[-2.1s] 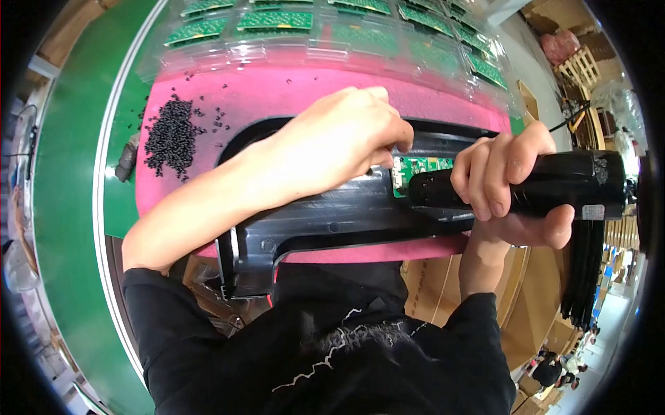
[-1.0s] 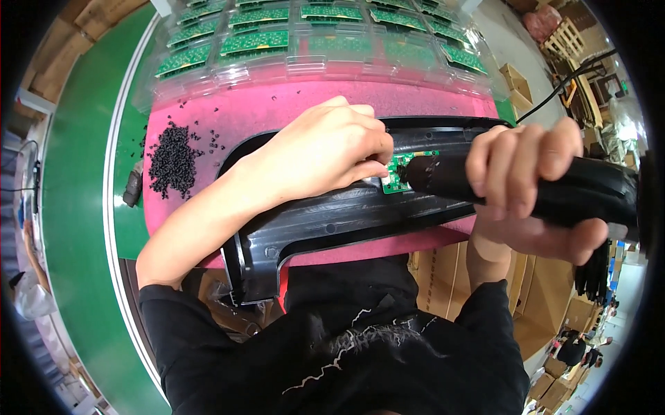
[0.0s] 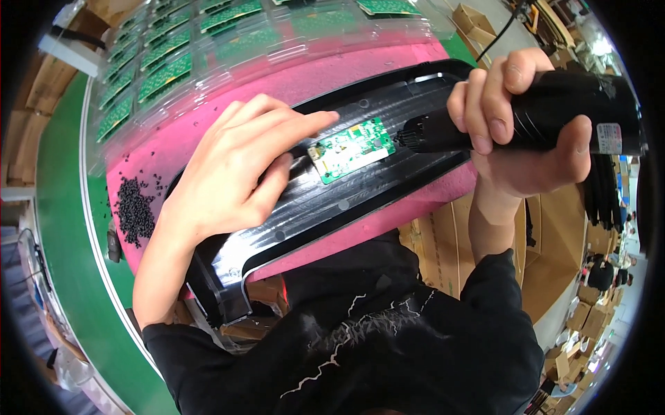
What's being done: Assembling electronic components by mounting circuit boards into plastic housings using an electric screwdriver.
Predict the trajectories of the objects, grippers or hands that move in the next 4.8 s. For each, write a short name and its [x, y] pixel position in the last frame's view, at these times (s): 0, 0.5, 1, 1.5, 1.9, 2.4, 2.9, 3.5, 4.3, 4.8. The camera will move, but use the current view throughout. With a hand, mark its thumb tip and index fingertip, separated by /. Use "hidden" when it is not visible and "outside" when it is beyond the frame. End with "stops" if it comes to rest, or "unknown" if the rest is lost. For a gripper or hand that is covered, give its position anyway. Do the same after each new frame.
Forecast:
black electric screwdriver: [525, 116] [498, 92] [467, 58] [410, 43] stops
black plastic housing: [332, 182] [332, 182] [325, 177] [309, 148] [188, 10] [55, 298] [92, 338] stops
green circuit board: [352, 150] [352, 150] [352, 150] [319, 147] [120, 147] hidden hidden [98, 352] stops
black plastic housing: hidden hidden hidden [625, 170] [602, 152] [594, 131] [469, 110] [332, 180] [336, 186] [336, 186]
green circuit board: hidden hidden hidden hidden hidden hidden [217, 17] [210, 20] [259, 90] [363, 110]
left hand: [284, 159]/[314, 128] [286, 140]/[298, 122] [271, 130]/[276, 98] [208, 162]/[201, 143] [80, 259]/[52, 262] [72, 343]/[70, 322] [65, 301]/[53, 300] [223, 157]/[242, 136] [245, 113]/[249, 75] [330, 145]/[321, 82]
right hand: [601, 152]/[513, 75] [551, 95]/[464, 63] [497, 23]/[432, 31] [518, 30]/[511, 13] [599, 136]/[612, 131] [610, 145]/[616, 133] [511, 175]/[507, 150] [263, 44]/[247, 10] [338, 66]/[298, 54] [416, 119]/[422, 66]

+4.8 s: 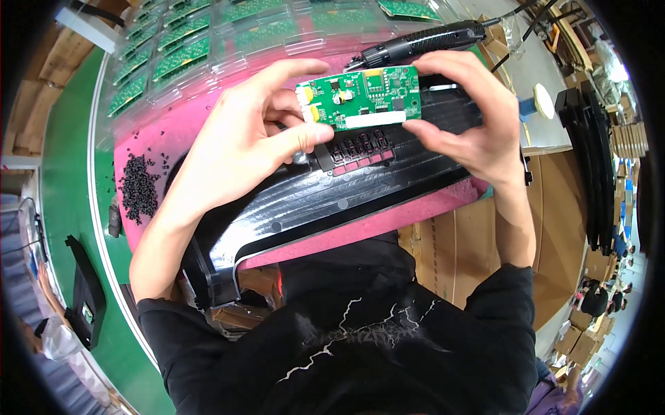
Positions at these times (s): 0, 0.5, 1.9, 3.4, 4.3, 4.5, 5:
black electric screwdriver: [421, 44] [421, 44] [421, 44] [435, 65] [433, 97] [440, 103] [467, 68]
green circuit board: [359, 99] [349, 142] [350, 141] [341, 146] stops
left hand: [328, 131]/[326, 72] [306, 181]/[313, 129] [309, 175]/[311, 127] [309, 158]/[305, 130] [310, 153]/[304, 139] [312, 154]/[307, 138] [299, 144]/[290, 140]
right hand: [415, 116]/[422, 63] [390, 156]/[389, 115] [466, 48]/[471, 17] [543, 49]/[457, 4] [604, 145]/[544, 51] [602, 153]/[549, 61] [605, 157]/[522, 27]

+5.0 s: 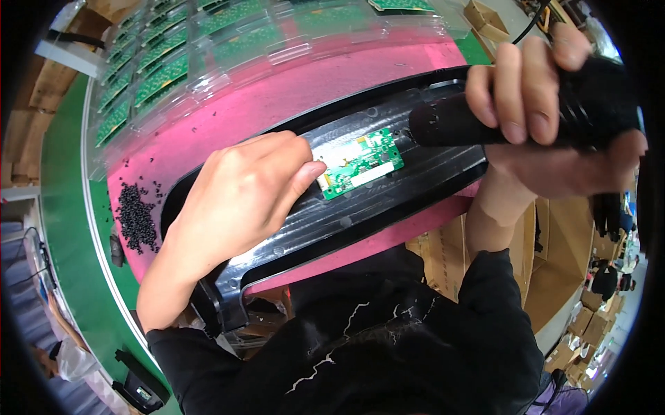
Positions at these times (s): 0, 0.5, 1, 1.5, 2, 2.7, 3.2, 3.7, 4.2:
black electric screwdriver: [519, 112] [495, 81] [481, 49] [509, 191] [478, 188] [396, 26] hidden hidden hidden
left hand: [306, 171]/[296, 167] [315, 200]/[312, 183] [309, 198]/[305, 184] [335, 188]/[327, 168] [323, 163]/[321, 147] [277, 136]/[278, 129] [254, 127]/[247, 122] [269, 150]/[263, 143] [259, 140]/[264, 127]
right hand: [632, 200]/[573, 55] [599, 132]/[482, 40] [466, 56]/[401, 32] unknown

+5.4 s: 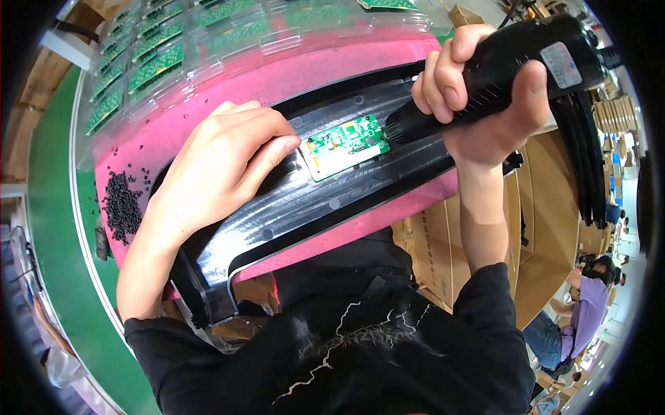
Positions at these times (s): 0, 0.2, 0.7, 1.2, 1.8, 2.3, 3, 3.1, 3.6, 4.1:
black electric screwdriver: [494, 78] [483, 67] [463, 126] [444, 114] [437, 122] [431, 89] [398, 32] stops
black plastic housing: [330, 174] [330, 174] [330, 174] [330, 174] [330, 174] [330, 174] [317, 154] [316, 149] [340, 132] [324, 157]
green circuit board: [346, 146] [346, 146] [346, 146] [346, 146] [346, 146] [346, 146] [336, 135] [341, 129] [335, 143] [337, 145]
left hand: [289, 142]/[273, 143] [293, 155]/[279, 144] [303, 163]/[297, 148] [302, 165]/[300, 143] [291, 141]/[292, 126] [287, 139]/[289, 120] [263, 132]/[261, 92] [262, 127]/[260, 84] [260, 151]/[254, 115] [257, 155]/[254, 104]
right hand: [559, 75]/[455, 48] [551, 83]/[430, 46] [630, 244]/[579, 52] [614, 231]/[445, 48] [495, 272]/[333, 99] [495, 180]/[315, 89] unknown

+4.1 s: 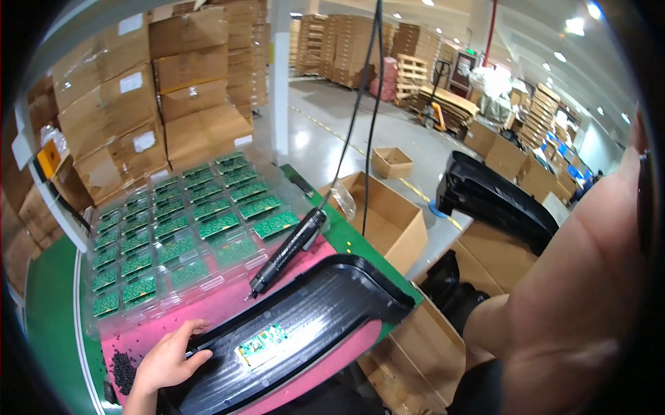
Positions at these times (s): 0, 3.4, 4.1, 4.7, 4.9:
black plastic housing: [499, 195] [485, 202] [347, 310] [280, 348] [275, 350]
left hand: [211, 357]/[203, 325] [186, 302]/[179, 271] outside [220, 344]/[209, 324] [208, 339]/[200, 331]

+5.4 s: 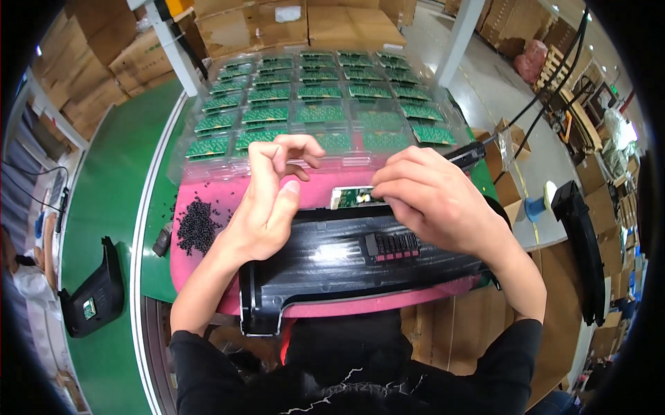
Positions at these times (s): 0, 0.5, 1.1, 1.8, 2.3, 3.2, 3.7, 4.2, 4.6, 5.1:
black electric screwdriver: [457, 160] [457, 160] [457, 160] [457, 160] [457, 160] [493, 201] [495, 235] [501, 262] [499, 271] [497, 270]
green circuit board: [359, 197] [417, 211] [403, 243] [397, 245] stops
left hand: [296, 184]/[287, 161] [384, 215]/[396, 189] [368, 267]/[375, 230] [362, 268]/[370, 231] [358, 273]/[372, 227] [386, 250]/[395, 223] [369, 251]/[383, 241] [375, 238]/[385, 233] [376, 235]/[382, 234] [381, 257]/[383, 243]
right hand: [396, 201]/[382, 192] [448, 225]/[457, 186] [425, 259]/[427, 225] [421, 262]/[421, 227] [481, 168]/[493, 138] [578, 180]/[516, 161] [574, 246]/[495, 210] [569, 305]/[528, 239] [576, 320]/[548, 253] [573, 329]/[558, 257]

